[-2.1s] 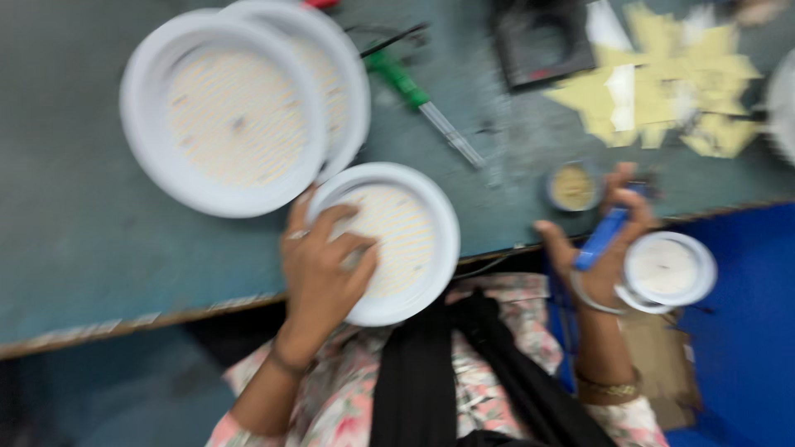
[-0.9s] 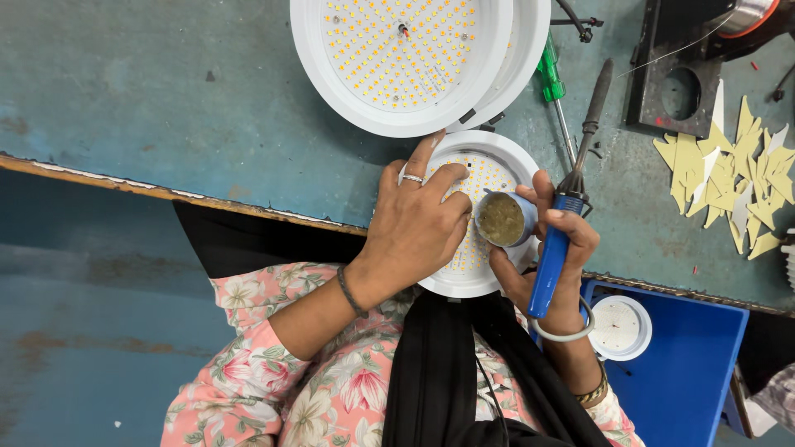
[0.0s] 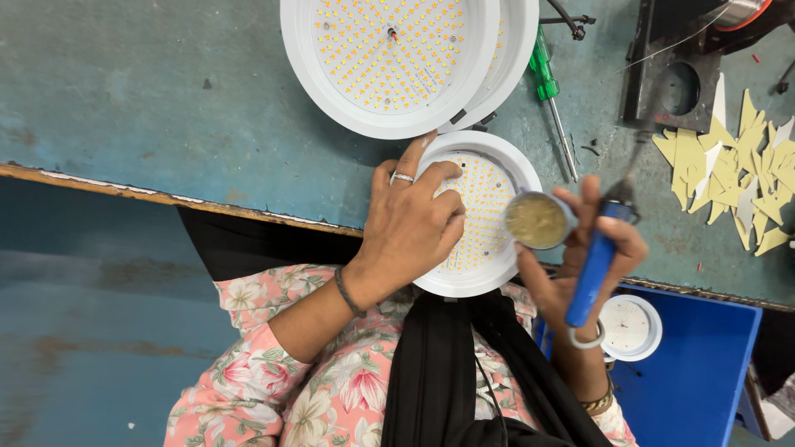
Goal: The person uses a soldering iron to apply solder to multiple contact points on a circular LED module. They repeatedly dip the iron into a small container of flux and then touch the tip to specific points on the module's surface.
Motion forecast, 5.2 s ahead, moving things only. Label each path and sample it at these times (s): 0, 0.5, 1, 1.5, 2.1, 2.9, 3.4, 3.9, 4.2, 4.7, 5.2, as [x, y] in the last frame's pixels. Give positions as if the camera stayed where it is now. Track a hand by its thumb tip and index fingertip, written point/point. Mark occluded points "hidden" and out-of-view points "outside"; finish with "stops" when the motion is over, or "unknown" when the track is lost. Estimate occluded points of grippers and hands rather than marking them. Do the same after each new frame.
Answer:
blue-handled soldering iron: [617, 205] [710, 225] [718, 237] [704, 245] [669, 263] [566, 282] [555, 277] [572, 282] [563, 277] [573, 277] [620, 266]
small blue flux cup: [538, 220] [627, 217] stops
round white LED module: [462, 214] [457, 214] [457, 213] [454, 212] [449, 213] [445, 213] [446, 214] [444, 213] [445, 213] [447, 212] [453, 210]
left hand: [460, 216]/[451, 212] [450, 215]/[439, 217] [452, 217]/[440, 213] [449, 215]/[438, 215] [442, 216]/[432, 216] [438, 215]/[427, 215] [437, 217]/[427, 217] [434, 216]/[428, 215] [434, 218]/[427, 217] [436, 216]/[430, 214] [404, 188]/[395, 151]
right hand: [518, 246]/[598, 224] [594, 234]/[678, 242] [630, 242]/[694, 247] [620, 246]/[676, 260] [647, 300]/[678, 278] [542, 267]/[543, 261] [530, 263]/[531, 256] [550, 267]/[549, 261] [537, 258]/[540, 256] [548, 258]/[551, 258] [636, 266]/[627, 255]

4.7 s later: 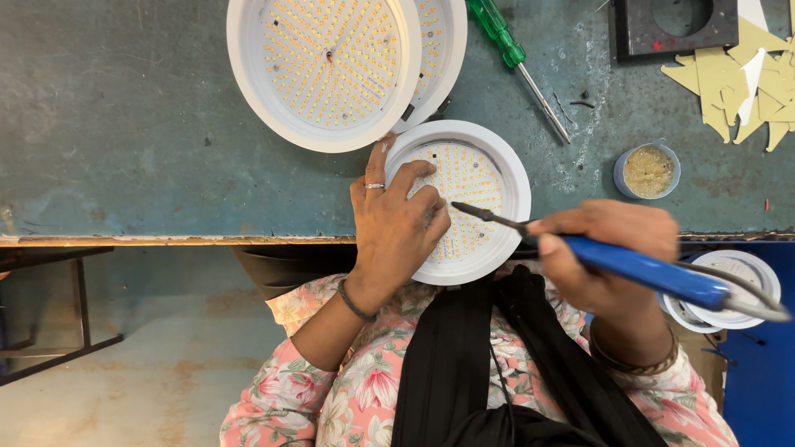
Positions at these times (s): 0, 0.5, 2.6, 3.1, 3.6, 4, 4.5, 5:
blue-handled soldering iron: [574, 246] [641, 224] [743, 219] [744, 217] [733, 205] [691, 191] [632, 184] [547, 175]
round white LED module: [325, 55] [325, 55] [325, 55] [325, 55] [325, 55] [325, 55] [401, 172] [456, 199]
left hand: [440, 208]/[433, 208] [398, 189]/[381, 157] unknown
right hand: [543, 230]/[548, 230] [655, 221]/[651, 210] [762, 257]/[762, 221] [763, 254]/[761, 218] [750, 240]/[750, 206] [705, 222]/[703, 191] [607, 222]/[625, 191] [509, 215]/[533, 187]

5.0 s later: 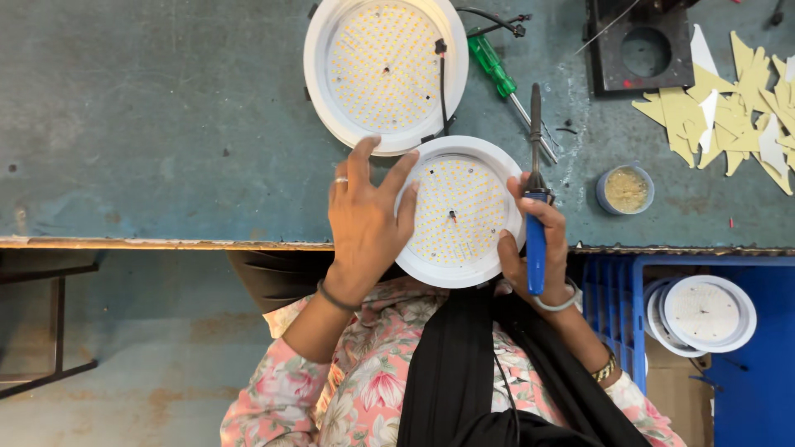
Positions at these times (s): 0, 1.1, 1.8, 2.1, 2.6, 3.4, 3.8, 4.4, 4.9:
blue-handled soldering iron: [537, 194] [527, 177] [563, 144] [562, 173] [509, 182] [552, 156] [595, 190] [585, 130] [591, 184]
round white LED module: [455, 212] [451, 202] [462, 200] [460, 200] [470, 201] [478, 200] stops
left hand: [416, 192]/[421, 159] [444, 199]/[443, 198] [457, 195]/[459, 189] [456, 188]/[456, 180] [464, 184]/[455, 176] [474, 184]/[465, 174] [472, 184]/[466, 173] [465, 202]/[457, 198] [439, 216]/[425, 179]
right hand: [502, 231]/[525, 203] [507, 219]/[521, 186] [514, 194]/[551, 150] [514, 209]/[548, 186] [491, 224]/[498, 194] [513, 205]/[532, 176] [520, 233]/[576, 200] [545, 197]/[569, 152] [531, 224]/[578, 199]

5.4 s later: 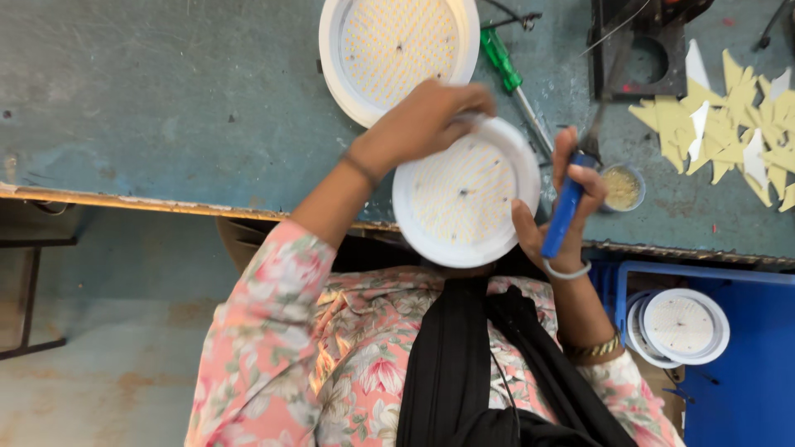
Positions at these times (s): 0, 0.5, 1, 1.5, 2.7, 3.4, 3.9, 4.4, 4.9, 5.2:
blue-handled soldering iron: [584, 159] [560, 139] [560, 138] [589, 231] [532, 169] [529, 159] [532, 144] [534, 146] [538, 146] [564, 171]
round white LED module: [466, 191] [470, 165] [450, 149] [464, 170] [461, 183] [457, 181] [461, 175] stops
left hand: [473, 129]/[486, 108] [457, 174]/[462, 153] [454, 154]/[445, 153] [465, 174]/[459, 168] [448, 189]/[453, 183] [442, 172]/[447, 164] [447, 182]/[453, 175] [460, 186]/[459, 180] [455, 183]/[448, 179] [453, 181]/[445, 177]
right hand: [518, 201]/[565, 173] [521, 200]/[539, 154] [503, 182]/[542, 150] [527, 251]/[567, 240] [506, 209]/[520, 185] [506, 208]/[520, 179] [510, 196]/[524, 162] [512, 196]/[524, 162] [513, 195]/[529, 164] [513, 213]/[554, 188]

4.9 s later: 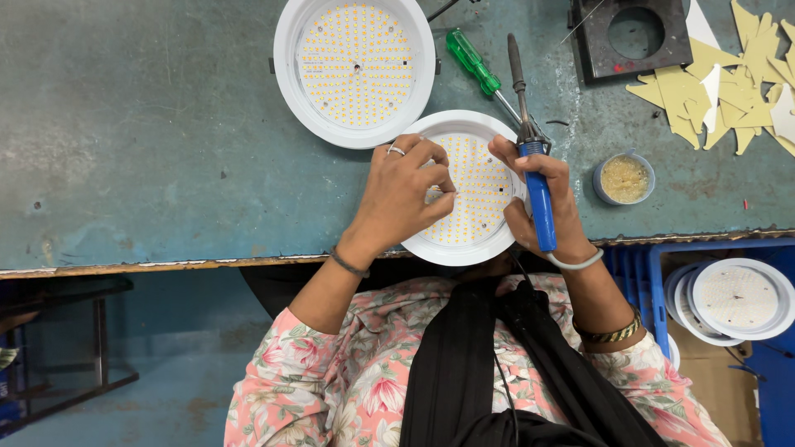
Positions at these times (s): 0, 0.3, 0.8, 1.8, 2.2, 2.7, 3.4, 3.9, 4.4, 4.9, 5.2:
blue-handled soldering iron: [532, 145] [562, 168] [693, 167] [561, 145] [555, 146] [605, 144] [769, 123] [595, 134] [566, 142] [589, 147] [638, 161]
small blue flux cup: [624, 179] [624, 179] [624, 179] [500, 185] [497, 185] [530, 181] [668, 142] [643, 173] stops
round white LED module: [456, 187] [458, 186] [451, 193] [475, 185] [475, 185] [475, 184] [474, 175] [479, 176] [471, 190] stops
left hand: [451, 195]/[443, 192] [449, 193]/[440, 190] [445, 197]/[441, 193] [470, 191]/[464, 185] [470, 189]/[464, 184] [467, 189]/[460, 186] [467, 177]/[463, 180] [470, 183]/[465, 182] [456, 199]/[454, 198] stops
right hand: [515, 198]/[522, 168] [516, 217]/[552, 189] [586, 205]/[664, 175] [501, 216]/[537, 172] [499, 216]/[532, 174] [523, 211]/[581, 169] [645, 172]/[742, 132] [536, 188]/[592, 141] [524, 201]/[555, 156] [560, 189]/[588, 155] [646, 207]/[666, 161]

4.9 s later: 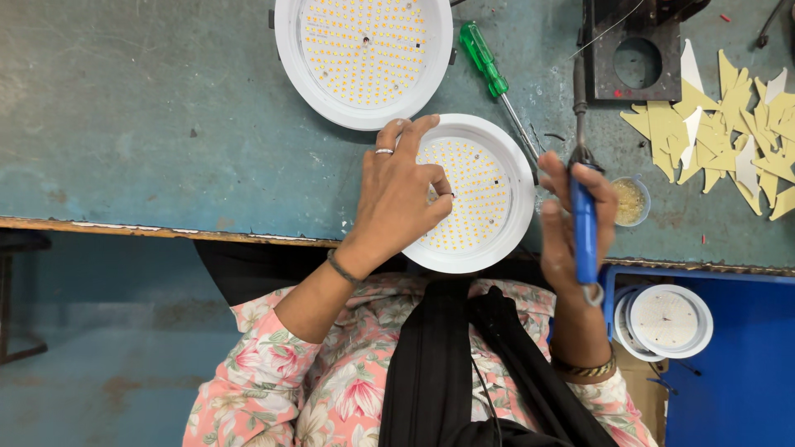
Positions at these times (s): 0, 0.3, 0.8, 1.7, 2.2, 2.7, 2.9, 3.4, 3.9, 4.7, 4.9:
blue-handled soldering iron: [581, 165] [625, 186] [597, 229] [607, 217] [572, 216] [595, 203] [543, 189] [530, 159] stops
round white LED module: [457, 192] [458, 194] [458, 193] [455, 194] [454, 195] [454, 197] [453, 194] [449, 206] stops
left hand: [440, 200]/[439, 200] [443, 203]/[441, 202] [445, 203]/[442, 201] [438, 202]/[437, 200] [438, 204]/[437, 201] [436, 202]/[435, 200] [439, 200]/[437, 197] [430, 205]/[442, 202] [432, 224]/[435, 217] stops
right hand: [547, 202]/[578, 172] [628, 230]/[649, 189] [579, 217]/[576, 213] [572, 205]/[568, 202] [544, 203]/[536, 199] [592, 206]/[601, 182] [496, 225]/[531, 191] [507, 220]/[523, 173] [511, 216]/[519, 172] stops

